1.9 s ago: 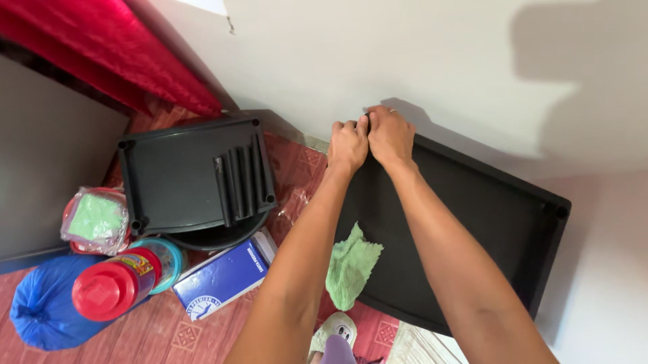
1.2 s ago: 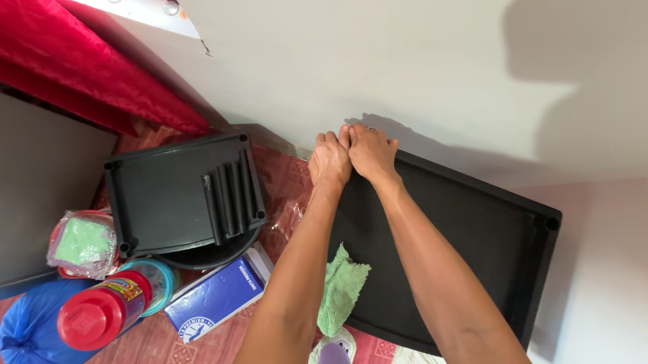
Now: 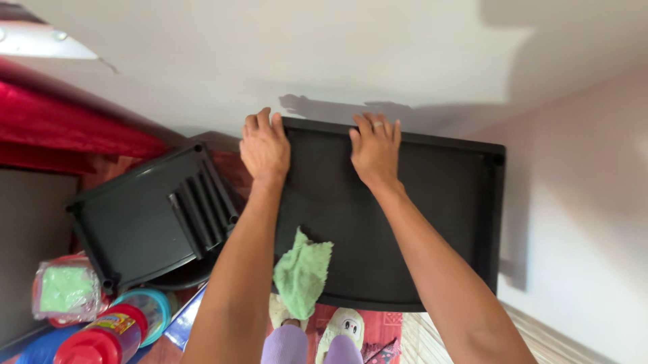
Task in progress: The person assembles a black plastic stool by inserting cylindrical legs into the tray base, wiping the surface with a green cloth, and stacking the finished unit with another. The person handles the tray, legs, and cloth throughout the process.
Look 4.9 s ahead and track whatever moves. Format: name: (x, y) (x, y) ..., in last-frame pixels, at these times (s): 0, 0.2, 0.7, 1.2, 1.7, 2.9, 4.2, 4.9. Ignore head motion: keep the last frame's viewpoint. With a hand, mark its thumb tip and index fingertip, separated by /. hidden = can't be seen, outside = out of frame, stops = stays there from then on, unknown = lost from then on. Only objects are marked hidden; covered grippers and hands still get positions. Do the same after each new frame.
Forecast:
left hand: (278, 114)/(267, 110) (305, 123)/(298, 109) (451, 159)/(459, 131) (451, 161)/(467, 132) (454, 164)/(472, 133) (465, 162)/(469, 130) (406, 273)/(399, 242) (228, 294)/(211, 270)
right hand: (353, 131)/(357, 115) (378, 148)/(383, 125) (479, 149)/(491, 135) (489, 129)/(482, 142) (491, 135)/(483, 149) (489, 146)/(502, 147) (459, 247)/(493, 233) (225, 309)/(211, 301)

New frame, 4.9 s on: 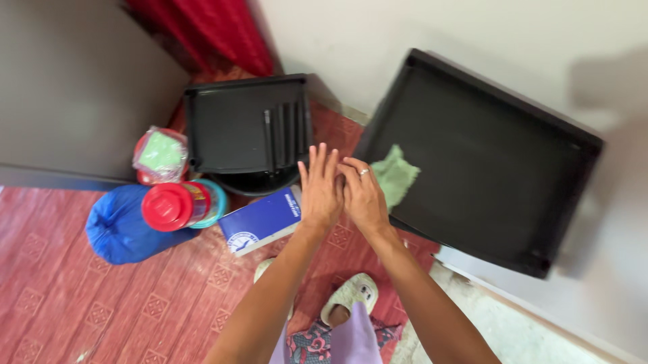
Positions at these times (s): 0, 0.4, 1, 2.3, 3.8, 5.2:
black plastic tube leg: (269, 142) (269, 142) (281, 132) (334, 74) outside (440, 3)
left hand: (338, 178)/(335, 150) (282, 171)/(276, 154) (290, 158)/(287, 143) (301, 131)/(300, 121) outside (314, 33)/(313, 21)
right hand: (346, 179)/(341, 165) (295, 171)/(287, 165) (297, 156)/(292, 149) (329, 54)/(372, 24) outside (335, 25)/outside

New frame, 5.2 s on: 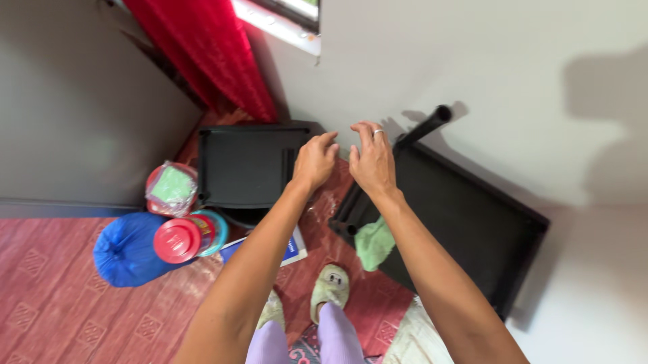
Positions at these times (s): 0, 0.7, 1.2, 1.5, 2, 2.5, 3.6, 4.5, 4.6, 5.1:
black plastic tube leg: (286, 168) (286, 168) (286, 168) (295, 171) (287, 168) (296, 149) (556, 235) (617, 267) (615, 267) (599, 258)
left hand: (335, 145)/(335, 133) (284, 187)/(286, 181) (286, 191)/(286, 183) (286, 191)/(287, 183) (285, 184)/(279, 175) (298, 167)/(290, 145) (505, 232)/(529, 217) (593, 256)/(624, 248) (595, 259)/(625, 250) (607, 261)/(625, 253)
right hand: (353, 148)/(354, 126) (295, 190)/(295, 183) (294, 197)/(301, 187) (292, 191)/(300, 176) (287, 194)/(299, 176) (287, 190)/(307, 167) (557, 228)/(605, 215) (613, 269)/(646, 265) (613, 268)/(643, 263) (597, 265)/(616, 259)

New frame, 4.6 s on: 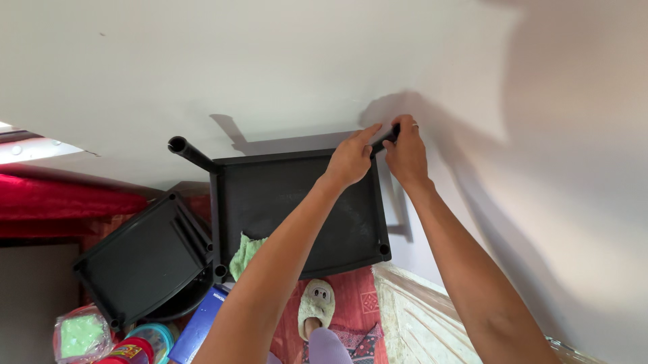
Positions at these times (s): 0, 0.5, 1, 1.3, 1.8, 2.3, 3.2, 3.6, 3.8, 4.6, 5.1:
black plastic tube leg: (384, 142) (382, 139) (374, 120) (380, 119) (385, 113) (385, 115) (388, 102) stops
left hand: (367, 147)/(378, 123) (379, 139)/(387, 122) (374, 106)/(372, 89) (388, 99)/(383, 81) (395, 85)/(395, 73) (393, 85)/(393, 75) (345, 121)/(333, 106) (257, 161)/(250, 143) (212, 183)/(209, 165) (113, 266)/(117, 255) (164, 270)/(164, 262)
right hand: (387, 142)/(395, 123) (386, 144)/(390, 130) (365, 114)/(375, 99) (369, 109)/(381, 89) (377, 92)/(395, 80) (377, 94)/(389, 81) (367, 113)/(382, 78) (262, 162)/(263, 142) (217, 185)/(214, 168) (128, 263)/(120, 255) (186, 258)/(181, 251)

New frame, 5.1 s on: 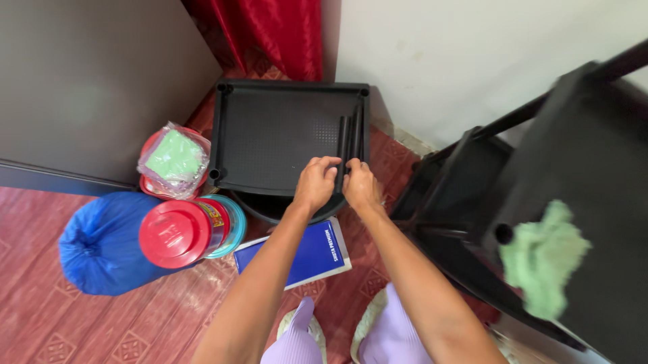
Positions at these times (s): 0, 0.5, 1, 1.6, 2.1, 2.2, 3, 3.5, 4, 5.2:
black plastic tube leg: (344, 142) (352, 146) (342, 128) (401, 82) (542, 153) (543, 162) (509, 197) (504, 183) (496, 187) (588, 221)
left hand: (333, 169)/(338, 159) (329, 179)/(332, 168) (340, 168)/(325, 149) (438, 89)/(412, 45) (597, 201)/(615, 146) (602, 204)/(620, 152) (560, 224)/(597, 185) outside outside (401, 161)/(408, 148)
right hand: (346, 175)/(349, 164) (342, 183)/(352, 168) (338, 181)/(355, 154) (413, 154)/(438, 108) outside outside outside (545, 199)/(553, 177) (554, 185)/(580, 164) (467, 141)/(465, 133)

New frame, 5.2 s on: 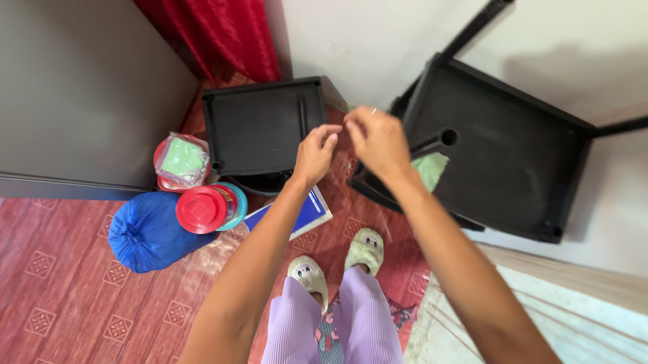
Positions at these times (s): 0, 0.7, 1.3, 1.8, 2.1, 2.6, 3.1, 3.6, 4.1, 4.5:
black plastic tube leg: (303, 118) (303, 118) (303, 118) (301, 127) (299, 123) (327, 93) (531, 43) outside outside outside
left hand: (334, 135)/(338, 127) (295, 145)/(296, 136) (296, 149)/(296, 141) (298, 148)/(298, 138) (300, 143)/(300, 125) (335, 121)/(344, 98) (448, 95)/(474, 63) (591, 138)/(640, 109) outside outside
right hand: (351, 122)/(350, 118) (310, 144)/(308, 140) (305, 160)/(304, 142) (308, 146)/(310, 138) (313, 139)/(314, 131) (340, 112)/(351, 98) (460, 89)/(494, 67) (630, 134)/outside outside outside

